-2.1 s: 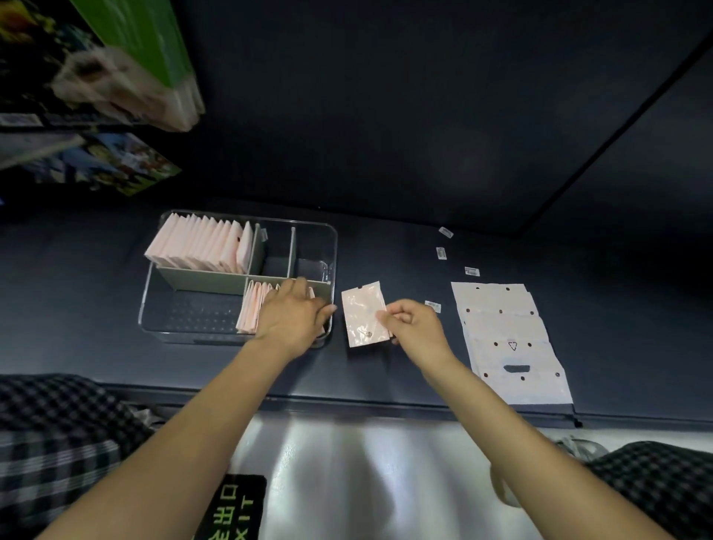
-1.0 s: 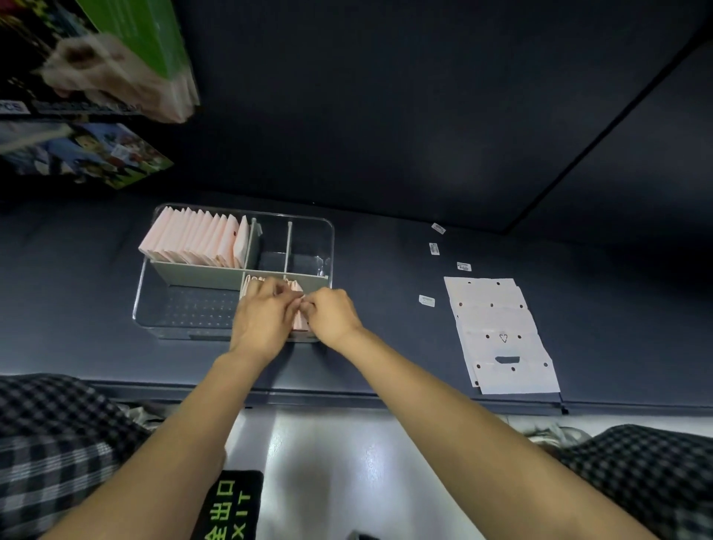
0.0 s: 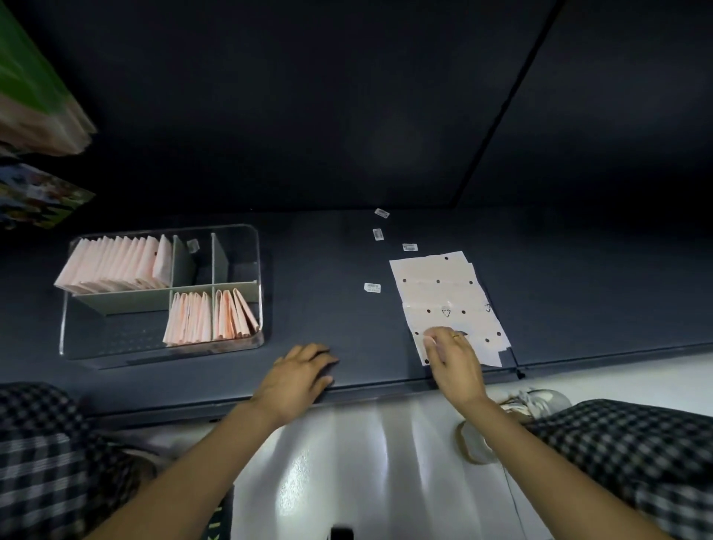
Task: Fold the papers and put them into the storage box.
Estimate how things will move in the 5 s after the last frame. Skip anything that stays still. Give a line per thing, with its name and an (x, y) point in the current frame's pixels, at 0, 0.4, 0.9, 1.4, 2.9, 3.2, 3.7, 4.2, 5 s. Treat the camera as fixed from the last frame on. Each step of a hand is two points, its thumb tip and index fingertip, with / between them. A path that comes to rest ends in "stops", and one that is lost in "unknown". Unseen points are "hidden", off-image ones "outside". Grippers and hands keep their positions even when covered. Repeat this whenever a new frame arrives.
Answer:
pale pink dotted paper: (443, 308) (367, 332) (349, 337) (345, 335) (347, 330) (343, 334) (342, 336) (343, 345) (345, 339)
left hand: (334, 371)/(340, 347) (342, 389)/(341, 354) (321, 362)/(313, 329) (347, 401)/(333, 349) (329, 352)/(327, 339) (316, 340)/(314, 326) (358, 382)/(347, 335) (353, 404)/(345, 349) (329, 357)/(329, 343)
right hand: (430, 340)/(426, 343) (350, 343)/(349, 349) (326, 304)/(327, 306) (323, 298)/(326, 297) (390, 353)/(388, 354) (376, 317)/(379, 324) (373, 321)/(380, 326) (369, 360)/(378, 366) (352, 354)/(358, 358)

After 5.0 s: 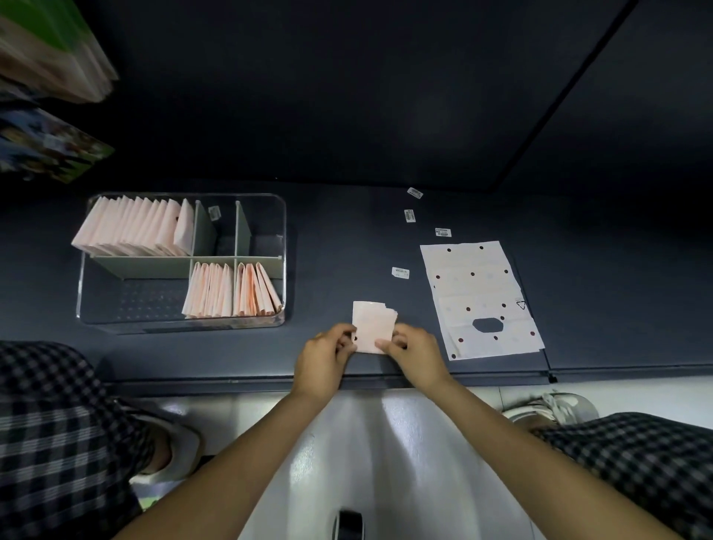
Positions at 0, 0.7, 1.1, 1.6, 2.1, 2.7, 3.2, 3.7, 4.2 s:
pale pink dotted paper: (373, 327) (370, 325) (369, 325) (365, 340) (329, 334) (291, 277) (267, 281) (264, 288) hidden
left hand: (352, 342)/(353, 328) (381, 388)/(372, 330) (380, 399)/(385, 342) (360, 349)/(344, 321) (318, 317)/(325, 315) (283, 312)/(266, 308) (271, 321)/(255, 302) (269, 319)/(258, 295) (282, 315)/(271, 299)
right hand: (376, 342)/(382, 346) (372, 326)/(384, 336) (365, 313)/(372, 297) (377, 320)/(374, 320) (335, 329)/(338, 330) (298, 276)/(300, 284) (279, 279)/(280, 280) (273, 287)/(278, 288) (350, 308)/(343, 298)

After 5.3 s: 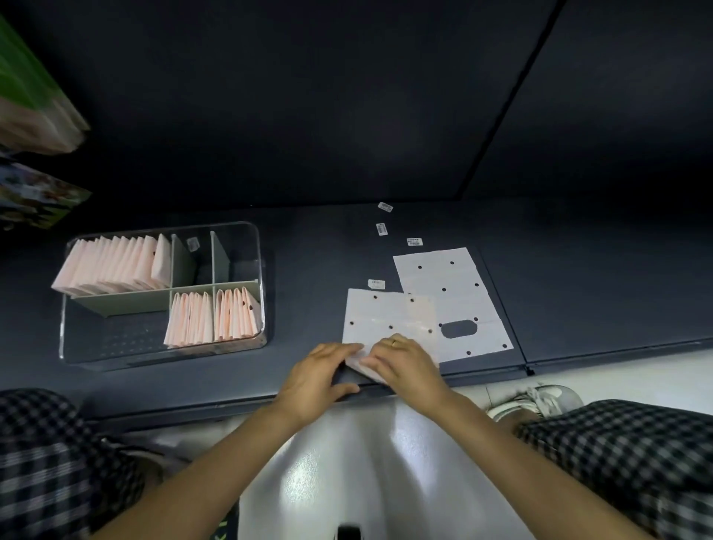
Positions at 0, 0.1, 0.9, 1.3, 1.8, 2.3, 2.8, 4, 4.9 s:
pale pink dotted paper: (388, 331) (380, 342) (367, 343) (366, 342) (366, 341) (365, 341) (366, 331) (366, 329) (348, 347)
left hand: (359, 383)/(360, 344) (352, 382)/(349, 374) (323, 338)/(315, 322) (359, 404)/(354, 349) (356, 414)/(361, 358) (348, 389)/(345, 346) (343, 353)/(335, 331) (370, 374)/(365, 324) (342, 388)/(348, 366)
right hand: (363, 356)/(373, 361) (351, 364)/(363, 377) (412, 338)/(416, 352) (412, 335)/(419, 350) (361, 394)/(360, 359) (402, 384)/(404, 365) (409, 340)/(405, 342) (365, 349)/(361, 318) (361, 376)/(356, 379)

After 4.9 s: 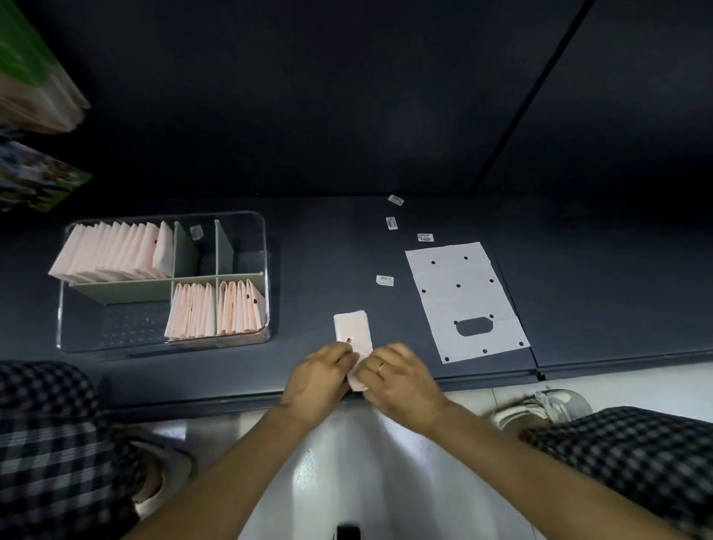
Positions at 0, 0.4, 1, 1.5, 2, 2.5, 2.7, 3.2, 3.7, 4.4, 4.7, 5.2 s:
pale pink dotted paper: (354, 344) (354, 341) (354, 338) (351, 340) (351, 357) (329, 366) (306, 343) (269, 285) (255, 298) (247, 300) hidden hidden
left hand: (347, 386)/(354, 364) (342, 361)/(336, 360) (371, 403)/(354, 347) (377, 414)/(369, 351) (336, 360)/(326, 343) (313, 350)/(321, 342) (289, 316)/(285, 304) (253, 309)/(254, 309) (234, 311)/(233, 316) (238, 326)/(232, 322) (248, 324)/(241, 324) (342, 382)/(341, 363)
right hand: (367, 376)/(362, 379) (364, 354)/(372, 362) (362, 337)/(368, 347) (355, 325)/(341, 314) (359, 331)/(365, 333) (334, 357)/(329, 348) (313, 335)/(319, 343) (274, 283)/(269, 287) (260, 290)/(264, 296) (240, 296)/(248, 323) (290, 303)/(297, 312) (451, 355)/(447, 353)

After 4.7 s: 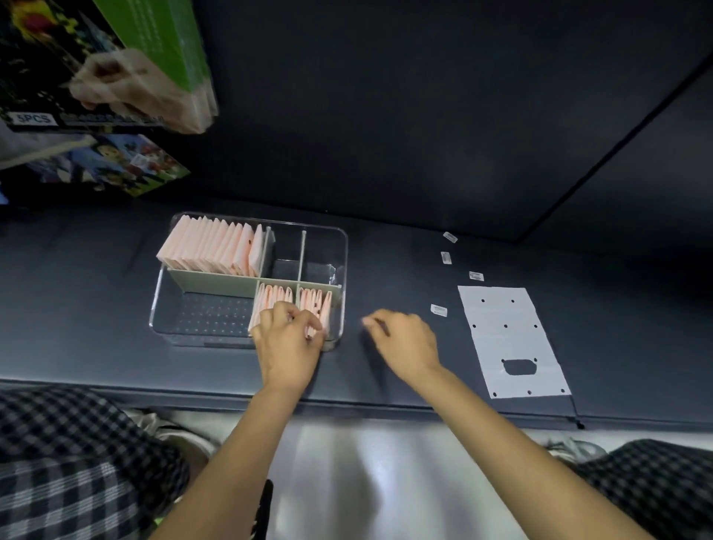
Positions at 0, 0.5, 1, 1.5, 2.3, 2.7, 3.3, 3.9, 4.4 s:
pale pink dotted paper: (513, 340) (511, 339) (460, 372) (436, 376) (420, 372) (423, 371) (420, 371) (422, 356) (421, 354)
left hand: (320, 332)/(315, 331) (402, 400)/(399, 382) (423, 415)/(428, 385) (403, 357)/(401, 374) (424, 430)/(414, 371) (419, 431)/(414, 374) (391, 409)/(388, 375) (389, 354)/(381, 343) (432, 388)/(420, 340)
right hand: (367, 318)/(368, 328) (497, 391)/(493, 388) (428, 397)/(428, 396) (493, 341)/(466, 354) (457, 367)/(464, 358) (415, 415)/(415, 378) (446, 410)/(450, 381) (454, 370)/(455, 364) (452, 358)/(470, 364)

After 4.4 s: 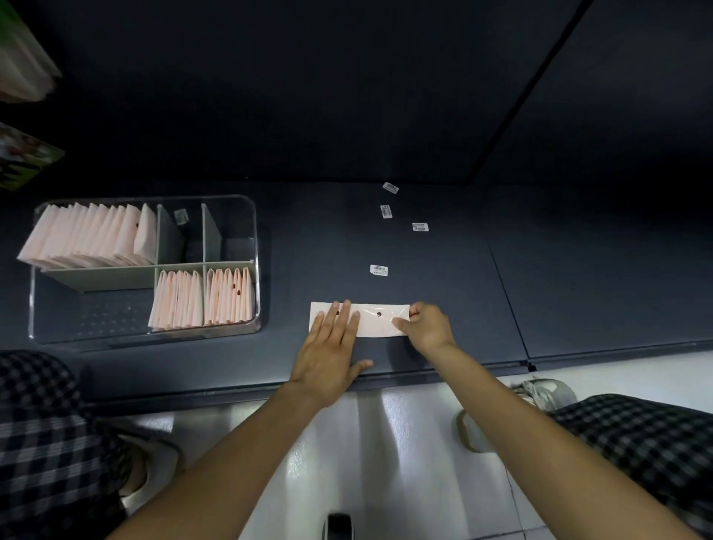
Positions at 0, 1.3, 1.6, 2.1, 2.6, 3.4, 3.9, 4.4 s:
pale pink dotted paper: (362, 320) (341, 328) (343, 338) (338, 328) (337, 326) (336, 345) (327, 349) (280, 338)
left hand: (371, 355)/(356, 306) (344, 367)/(343, 348) (328, 365)/(339, 355) (324, 350)/(316, 330) (366, 391)/(355, 337) (333, 355)/(309, 323) (302, 346)/(297, 357) (257, 298)/(254, 288)
right hand: (395, 319)/(411, 323) (373, 359)/(372, 362) (370, 360)/(355, 351) (344, 329)/(364, 338) (336, 311)/(339, 294) (346, 326)/(350, 326) (344, 336)/(351, 316) (283, 342)/(282, 341)

